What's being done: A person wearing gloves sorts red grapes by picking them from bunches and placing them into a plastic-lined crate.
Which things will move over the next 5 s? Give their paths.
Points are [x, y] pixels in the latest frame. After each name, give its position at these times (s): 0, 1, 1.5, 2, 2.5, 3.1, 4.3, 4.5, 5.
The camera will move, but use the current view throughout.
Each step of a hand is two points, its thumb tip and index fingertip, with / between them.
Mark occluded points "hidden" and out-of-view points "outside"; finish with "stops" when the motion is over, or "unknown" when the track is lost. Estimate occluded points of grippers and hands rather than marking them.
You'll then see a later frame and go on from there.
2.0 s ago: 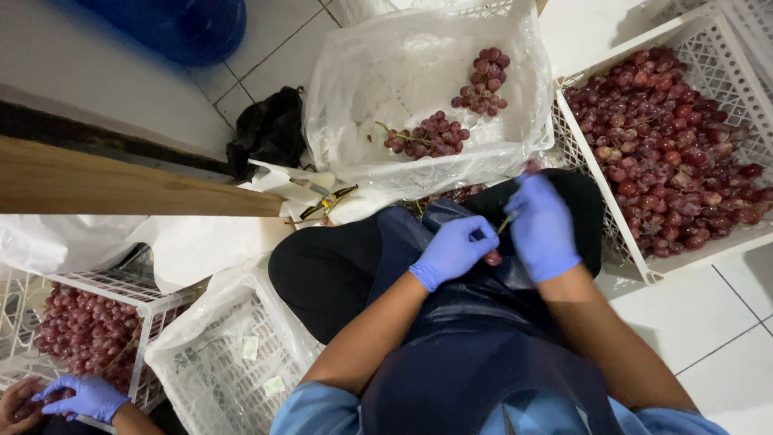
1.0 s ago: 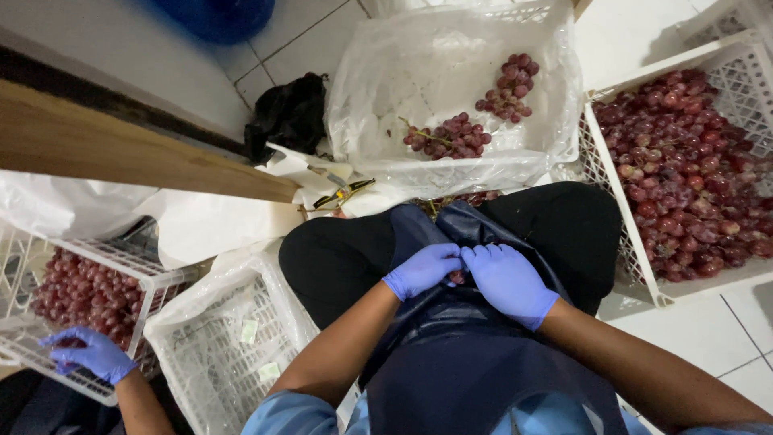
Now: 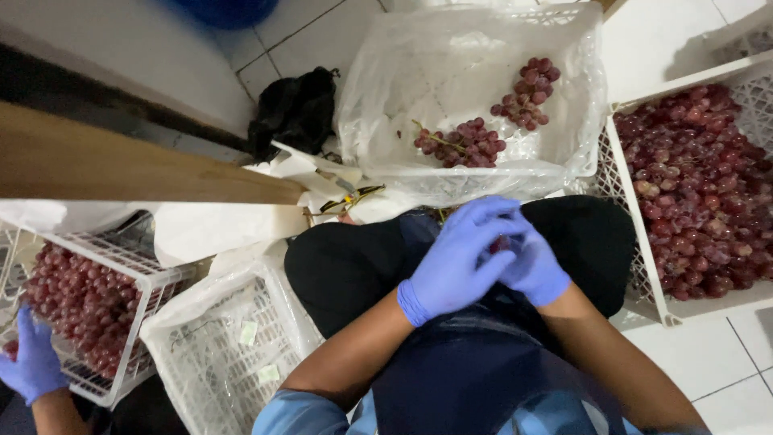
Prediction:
small red grape cluster: hidden hidden [442, 162] [493, 216] [487, 254] [513, 220] [493, 247] [495, 227] [477, 256]
left hand: [512, 256]/[522, 230] [445, 146]/[441, 147] [446, 139]/[449, 141] [506, 192]/[494, 197] [494, 216]/[491, 228] [493, 202]/[510, 189] [486, 224]/[496, 197] [465, 218]/[454, 204] [486, 257]/[476, 260]
right hand: [515, 210]/[500, 214] [457, 149]/[450, 134] [458, 146]/[457, 134] [501, 212]/[507, 197] [587, 196]/[571, 191] [522, 216]/[517, 208] [505, 238]/[507, 237] [509, 230]/[509, 224] [493, 261]/[499, 261]

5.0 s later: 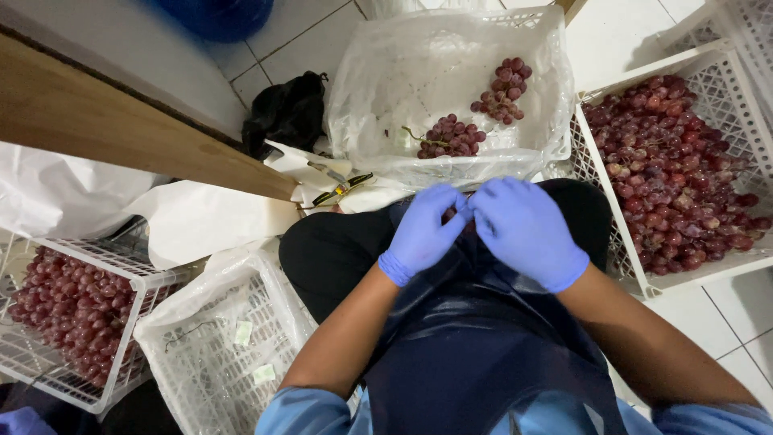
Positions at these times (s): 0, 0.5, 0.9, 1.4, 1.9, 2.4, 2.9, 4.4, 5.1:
small red grape cluster: [461, 214] [453, 247] [450, 271] [432, 204] [464, 197] [481, 194] [479, 198] [451, 199] [644, 177]
left hand: [470, 216]/[461, 219] [450, 240]/[448, 245] [454, 261]/[462, 258] [419, 179]/[437, 185] [450, 164]/[474, 165] [478, 208]/[481, 169] [474, 210]/[481, 180] [428, 172]/[459, 177] [452, 160]/[451, 144]
right hand: [477, 215]/[482, 215] [464, 249]/[453, 221] [454, 254]/[452, 254] [464, 231]/[454, 223] [475, 204]/[477, 174] [485, 205]/[488, 183] [483, 211]/[487, 188] [486, 179]/[480, 175] [659, 175]/[659, 159]

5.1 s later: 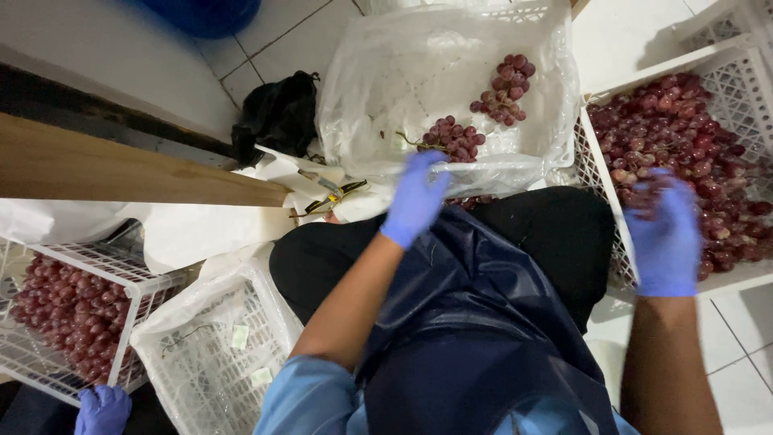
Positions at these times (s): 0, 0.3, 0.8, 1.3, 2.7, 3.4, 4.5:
small red grape cluster: hidden hidden hidden hidden [469, 209] [468, 236] [459, 271]
left hand: [444, 177]/[443, 159] [414, 156]/[413, 152] [436, 138]/[430, 139] [431, 117]/[430, 126] [478, 209]/[474, 206] [477, 224]/[476, 215] [466, 264]/[466, 262]
right hand: [662, 196]/[663, 178] [685, 186]/[707, 164] [448, 142]/[453, 138] [449, 137]/[453, 137] [489, 209]/[493, 203] [489, 216]/[464, 200] [468, 261]/[466, 256]

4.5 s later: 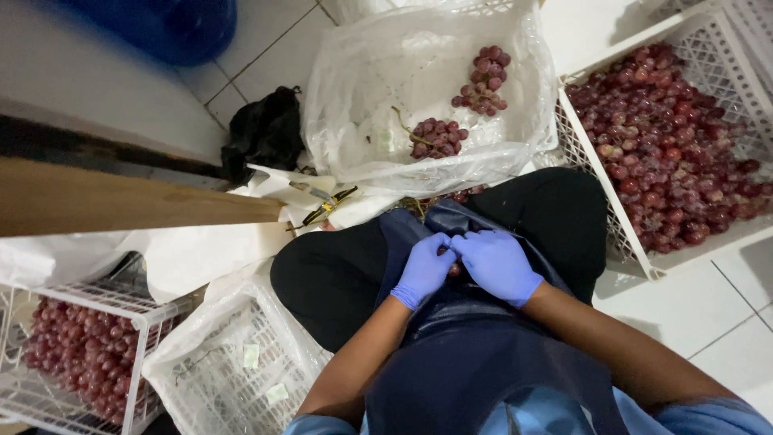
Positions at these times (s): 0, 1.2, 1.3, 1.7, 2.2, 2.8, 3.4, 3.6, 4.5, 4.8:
small red grape cluster: [453, 263] [484, 211] [493, 212] [459, 233] [454, 232] [470, 233] [466, 259] [461, 236] [442, 234] [422, 209]
left hand: [460, 256]/[459, 253] [486, 204]/[487, 197] [488, 204]/[485, 195] [466, 215]/[460, 205] [460, 210]/[466, 204] [479, 242]/[474, 224] [472, 243]/[469, 242] [469, 229]/[467, 225] [447, 226]/[444, 218] [405, 183]/[431, 184]
right hand: [460, 251]/[458, 247] [513, 202]/[499, 193] [486, 224]/[491, 197] [524, 193]/[518, 188] [469, 214]/[474, 215] [496, 243]/[475, 210] [473, 256]/[472, 249] [466, 231]/[465, 235] [453, 221]/[446, 216] [472, 195]/[462, 191]

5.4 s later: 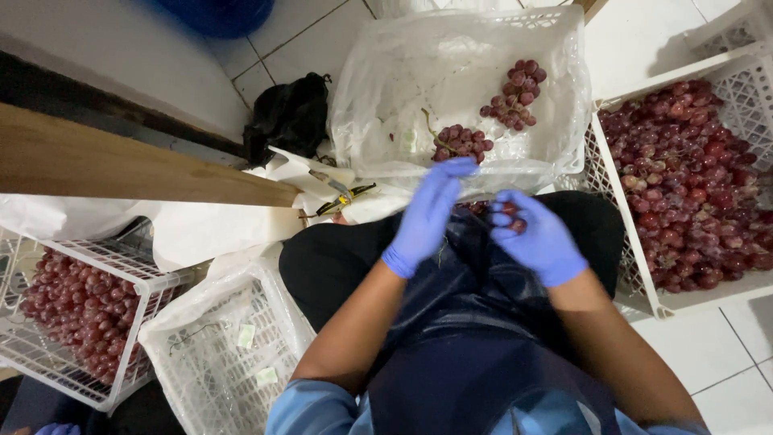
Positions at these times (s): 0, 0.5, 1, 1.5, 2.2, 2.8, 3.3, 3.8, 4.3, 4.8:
small red grape cluster: hidden hidden hidden hidden hidden hidden [467, 171] [468, 206] [483, 239] [487, 239]
left hand: [455, 183]/[473, 172] [450, 148]/[445, 145] [457, 144]/[453, 142] [461, 144]/[459, 139] [455, 133]/[453, 138] [440, 138]/[436, 135] [470, 182]/[453, 148] [465, 200]/[467, 201] [488, 229]/[487, 236] [480, 220]/[498, 227]
right hand: [517, 192]/[503, 193] [615, 178]/[619, 162] [462, 148]/[468, 146] [469, 148]/[473, 145] [460, 143]/[466, 142] [442, 121]/[444, 122] [482, 160]/[485, 148] [468, 203]/[467, 174] [504, 222]/[500, 226] [617, 197]/[608, 170]

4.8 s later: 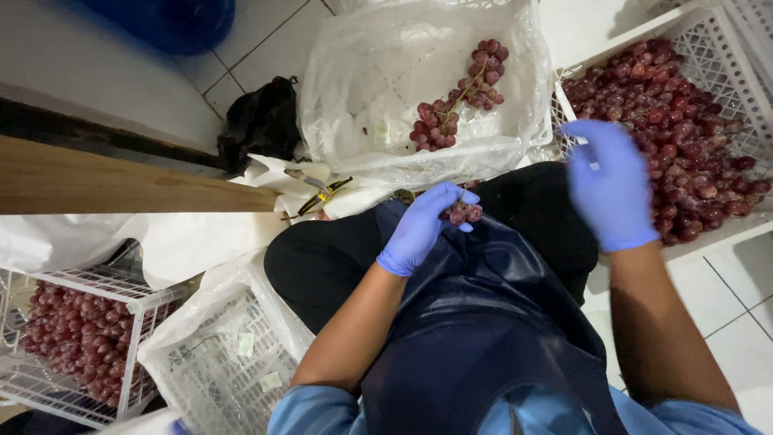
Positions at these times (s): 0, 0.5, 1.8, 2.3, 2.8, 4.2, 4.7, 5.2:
small red grape cluster: [463, 213] [441, 256] [433, 207] [432, 206] [433, 229] [442, 248] [431, 241] [436, 193]
left hand: [454, 195]/[472, 199] [443, 243]/[445, 244] [424, 190]/[435, 194] [421, 193]/[427, 201] [432, 214]/[435, 219] [448, 238]/[447, 237] [429, 228]/[433, 231] [426, 184]/[428, 177]
right hand: [581, 155]/[570, 130] [447, 243]/[449, 239] [462, 185]/[455, 172] [448, 204]/[442, 192] [443, 226]/[446, 218] [455, 238]/[454, 233] [458, 229]/[449, 221] [435, 202]/[438, 187]

